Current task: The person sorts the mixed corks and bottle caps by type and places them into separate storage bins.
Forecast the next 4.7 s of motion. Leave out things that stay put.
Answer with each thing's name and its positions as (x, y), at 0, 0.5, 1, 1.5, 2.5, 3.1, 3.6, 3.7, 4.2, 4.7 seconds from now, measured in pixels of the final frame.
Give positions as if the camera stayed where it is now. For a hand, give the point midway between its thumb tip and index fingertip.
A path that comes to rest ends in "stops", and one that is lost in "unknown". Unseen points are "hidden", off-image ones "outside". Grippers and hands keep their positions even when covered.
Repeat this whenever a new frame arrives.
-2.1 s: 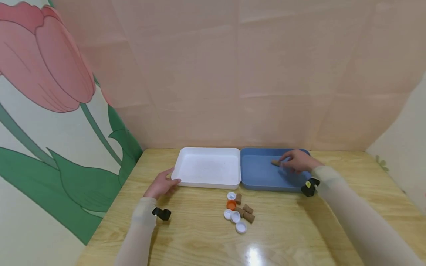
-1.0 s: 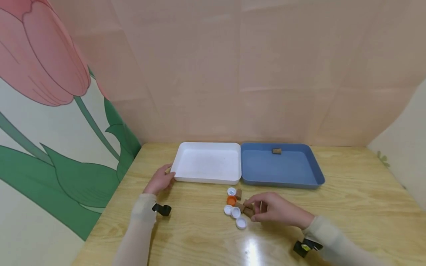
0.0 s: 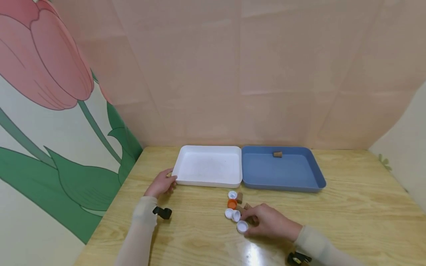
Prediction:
white bottle cap: (242, 227) (242, 228) (242, 227) (239, 203) (225, 167) (222, 165) stops
right hand: (249, 229) (249, 230) (248, 229) (247, 204) (231, 169) (228, 165) stops

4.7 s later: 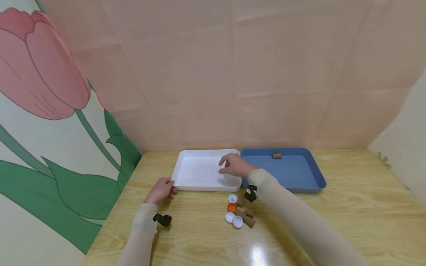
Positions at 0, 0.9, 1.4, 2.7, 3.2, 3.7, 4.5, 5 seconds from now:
brown cork: (249, 213) (248, 210) (251, 207) (253, 205) (261, 188) (267, 170) (270, 160) (268, 162)
right hand: (226, 169) (253, 212) (258, 209) (262, 206) (271, 190) (276, 172) (279, 161) (276, 161)

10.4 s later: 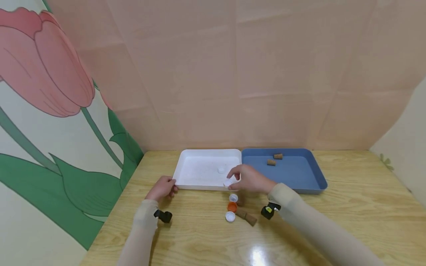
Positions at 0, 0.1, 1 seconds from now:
white bottle cap: (230, 183) (228, 180) (218, 174)
left hand: (184, 184) (183, 183) (181, 174)
right hand: (236, 185) (235, 182) (225, 175)

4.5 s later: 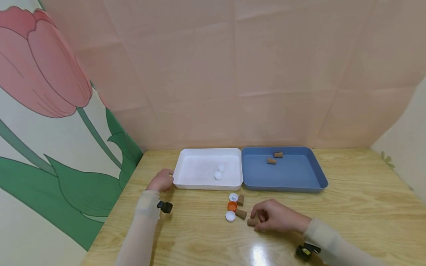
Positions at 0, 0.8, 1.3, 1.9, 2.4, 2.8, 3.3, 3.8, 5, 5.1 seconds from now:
brown cork: (252, 222) (256, 218) (262, 197) (275, 177) (284, 164) (287, 158) (287, 157) (286, 159) hidden hidden
right hand: (261, 225) (265, 220) (272, 201) (284, 179) (293, 166) (297, 160) (297, 159) (296, 160) (282, 163) (279, 167)

